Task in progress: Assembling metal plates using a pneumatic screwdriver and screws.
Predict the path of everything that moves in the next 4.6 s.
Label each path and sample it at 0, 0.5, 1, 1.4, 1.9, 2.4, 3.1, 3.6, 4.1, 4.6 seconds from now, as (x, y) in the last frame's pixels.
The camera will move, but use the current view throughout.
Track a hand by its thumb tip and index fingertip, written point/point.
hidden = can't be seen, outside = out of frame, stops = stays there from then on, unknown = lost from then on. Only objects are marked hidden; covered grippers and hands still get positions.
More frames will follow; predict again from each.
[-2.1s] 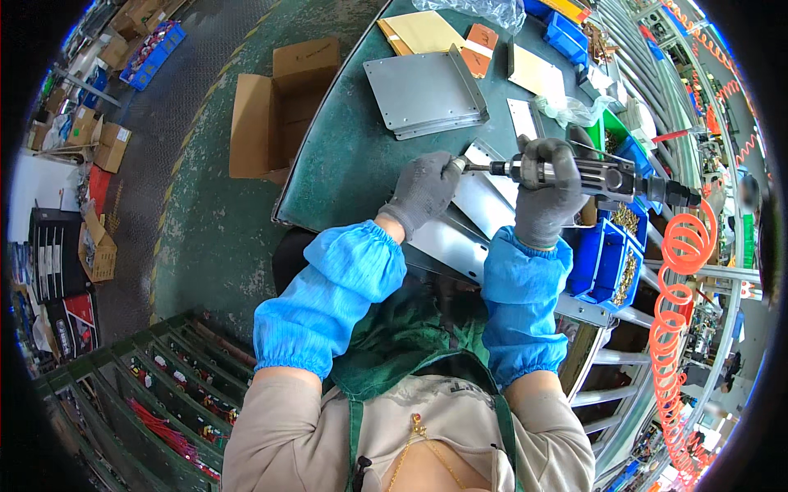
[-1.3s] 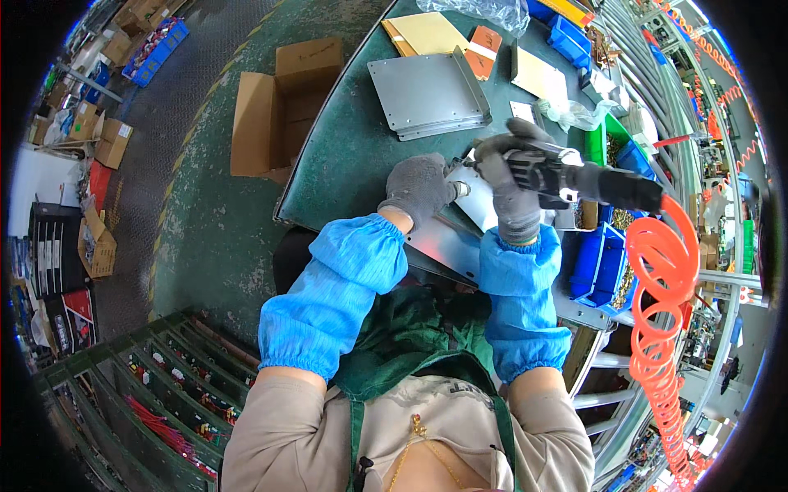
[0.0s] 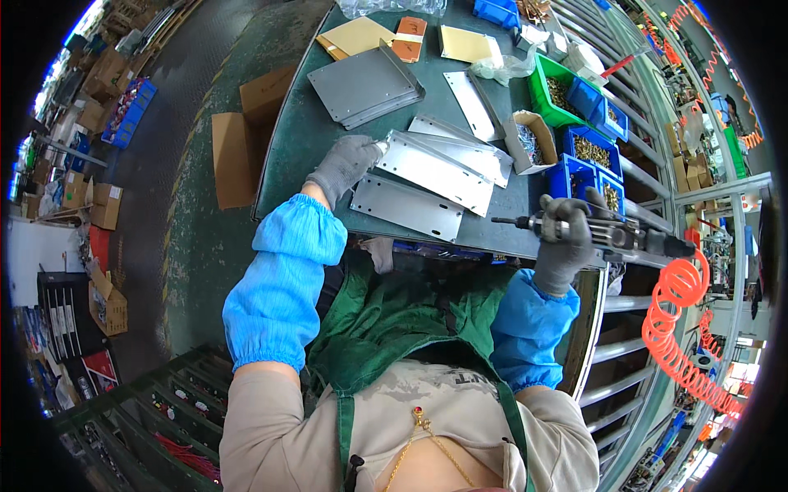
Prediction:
pneumatic screwdriver: (603, 234) (570, 202) (588, 204) (566, 197) (570, 201) (565, 206) (571, 205) (588, 240) (573, 257) (577, 259)
narrow metal plate: (435, 173) (452, 172) (441, 171) (417, 157) (405, 200) (362, 195) (374, 205) (305, 162) stops
narrow metal plate: (468, 156) (468, 156) (468, 156) (468, 156) (468, 156) (468, 156) (468, 156) (468, 156) (476, 134) (484, 207)
left hand: (388, 148)/(379, 152) (414, 159)/(402, 152) (403, 155)/(395, 160) (385, 152)/(387, 145) (367, 186)/(353, 175) (390, 187)/(397, 181) (411, 203)/(416, 197) (379, 162)/(384, 142) (457, 129)/(457, 128) (461, 137)/(464, 123)
right hand: (578, 210)/(592, 186) (525, 185)/(548, 166) (547, 184)/(566, 163) (513, 183)/(531, 161) (525, 184)/(540, 164) (519, 188)/(541, 165) (535, 191)/(550, 167) (548, 219)/(568, 196) (527, 231)/(554, 209) (530, 233)/(558, 212)

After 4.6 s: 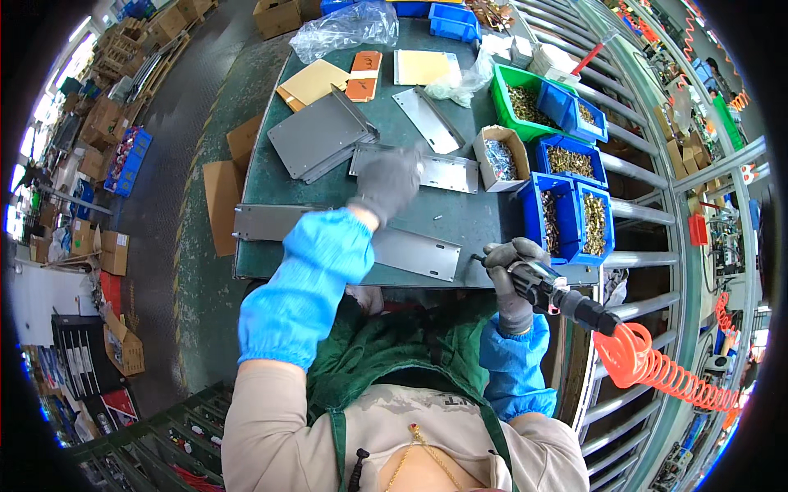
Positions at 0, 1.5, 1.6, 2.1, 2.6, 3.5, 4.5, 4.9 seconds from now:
pneumatic screwdriver: (548, 290) (548, 291) (549, 290) (554, 285) (573, 279) (595, 287) (600, 289) (585, 268)
narrow metal plate: (411, 252) (411, 252) (411, 252) (411, 252) (411, 252) (394, 259) (378, 253) (378, 253)
narrow metal plate: (425, 171) (429, 223) (429, 223) (429, 223) (430, 225) (420, 219) stops
narrow metal plate: hidden (426, 166) (428, 163) (423, 149) stops
left hand: (421, 172)/(423, 158) (419, 184)/(416, 182) (419, 176)/(418, 175) (421, 181)/(416, 179) (419, 209)/(420, 202) (441, 250)/(440, 240) (452, 228)/(458, 229) (455, 235)/(462, 246)
right hand: (494, 269)/(521, 243) (497, 269)/(522, 245) (498, 268)/(524, 242) (499, 264)/(526, 237) (526, 263)/(551, 232) (559, 268)/(584, 239) (587, 277)/(603, 240) (582, 255)/(592, 218)

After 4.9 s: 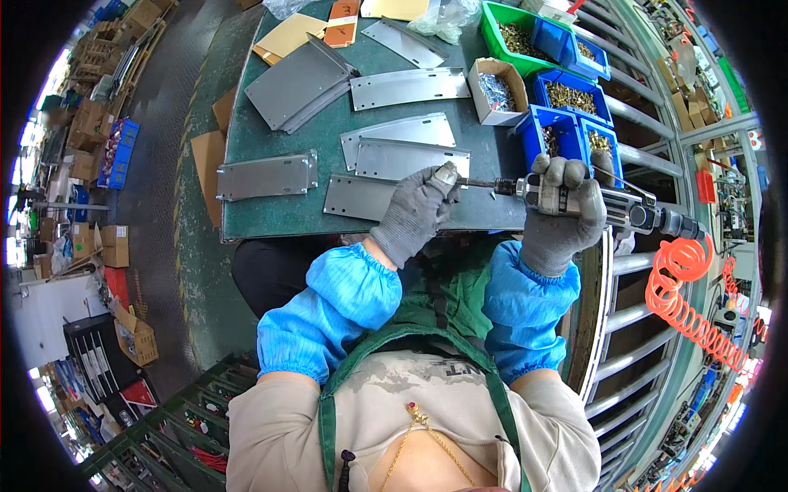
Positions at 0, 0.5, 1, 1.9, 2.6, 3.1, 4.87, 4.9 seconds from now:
pneumatic screwdriver: (597, 203) (555, 195) (507, 156) (578, 202) (574, 205) (554, 197) (466, 158) (462, 156)
left hand: (449, 172)/(458, 184) (433, 209)/(433, 200) (444, 223)/(436, 193) (423, 200)/(436, 194) (428, 197)/(439, 204) (431, 214)/(437, 201) (331, 204)/(345, 190) (329, 206)/(343, 193)
right hand: (593, 188)/(601, 148) (512, 184)/(526, 144) (439, 176)/(446, 146) (550, 190)/(561, 134) (561, 189)/(565, 149) (517, 183)/(527, 150) (435, 151)/(443, 93) (427, 147)/(436, 93)

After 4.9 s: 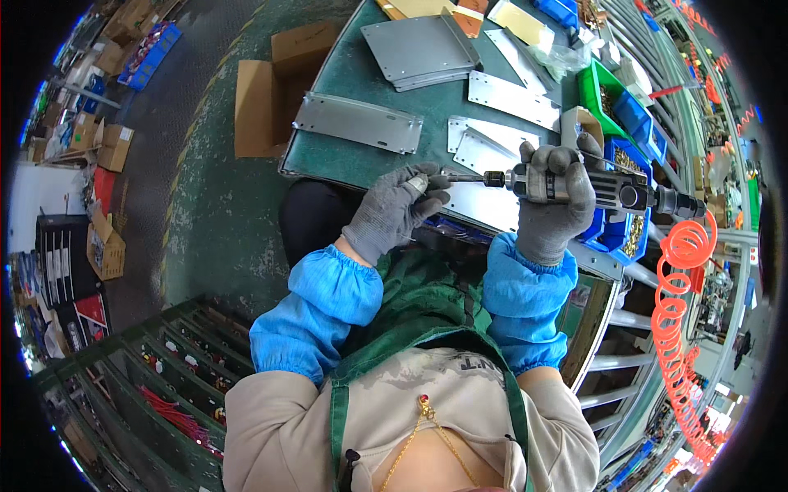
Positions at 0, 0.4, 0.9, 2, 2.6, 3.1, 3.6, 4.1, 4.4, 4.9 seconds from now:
pneumatic screwdriver: (595, 189) (580, 182) (580, 186) (539, 150) (580, 169) (593, 188) (597, 196) (590, 194) (586, 185) (563, 180)
left hand: (422, 177)/(437, 170) (418, 174)/(434, 172) (425, 177)/(442, 184) (454, 201)/(441, 166) (433, 176)/(443, 162) (435, 180)/(450, 177) (436, 177)/(446, 173) (444, 177)/(450, 195) (453, 180)/(449, 193) (448, 200)/(446, 173)
right hand: (582, 173)/(585, 132) (570, 165)/(569, 129) (581, 168)/(562, 149) (465, 146)/(482, 115) (515, 151)/(532, 109) (581, 173)/(582, 133) (595, 175)/(572, 162) (589, 174)/(565, 161) (587, 166)/(569, 152) (519, 163)/(529, 135)

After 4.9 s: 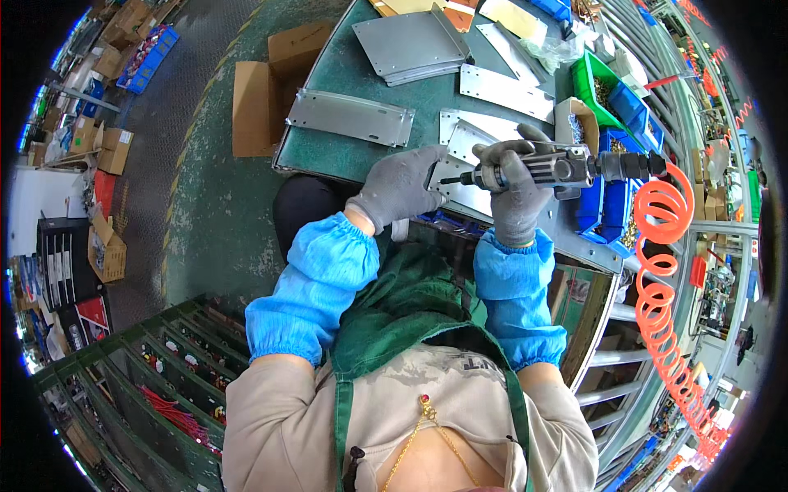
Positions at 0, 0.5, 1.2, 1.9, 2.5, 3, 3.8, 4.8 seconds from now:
pneumatic screwdriver: (557, 170) (502, 154) (608, 170) (612, 170) (610, 163) (606, 161) (599, 163) (563, 121)
narrow metal plate: (469, 192) (452, 203) (495, 178) stops
narrow metal plate: (469, 143) (469, 143) (469, 143) (469, 143) (469, 143) (469, 143) (469, 143) (484, 156)
left hand: (443, 194)/(440, 167) (446, 195)/(441, 167) (440, 159)/(451, 148) (439, 144)/(445, 144) (442, 143)/(446, 141) (456, 142)/(462, 141) (455, 142)/(461, 162) (462, 148)/(453, 140)
right hand: (511, 154)/(521, 127) (431, 177)/(436, 148) (579, 150)/(591, 108) (598, 143)/(605, 119) (590, 142)/(590, 115) (590, 138)/(593, 112) (591, 146)/(592, 118) (521, 107)/(532, 89)

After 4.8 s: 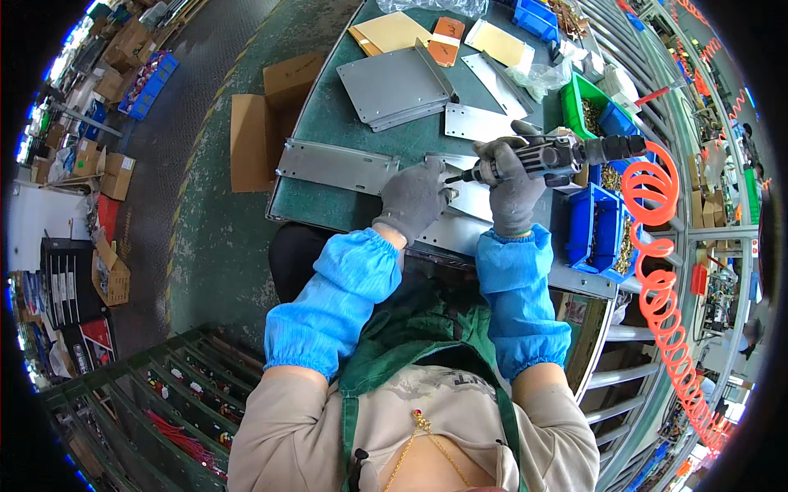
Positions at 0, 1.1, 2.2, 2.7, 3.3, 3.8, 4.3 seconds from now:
pneumatic screwdriver: (548, 157) (589, 185) (586, 196) (577, 188) (573, 193) (554, 161) (516, 151)
left hand: (449, 187)/(440, 179) (426, 193)/(441, 173) (438, 188)/(450, 189) (437, 175)/(446, 180) (444, 178)/(453, 180) (443, 178)/(451, 168) (448, 194)/(448, 158)
right hand: (503, 147)/(516, 125) (551, 166)/(564, 125) (571, 180)/(576, 148) (568, 169)/(566, 143) (573, 173)/(573, 152) (512, 147)/(529, 127) (453, 160)/(462, 132)

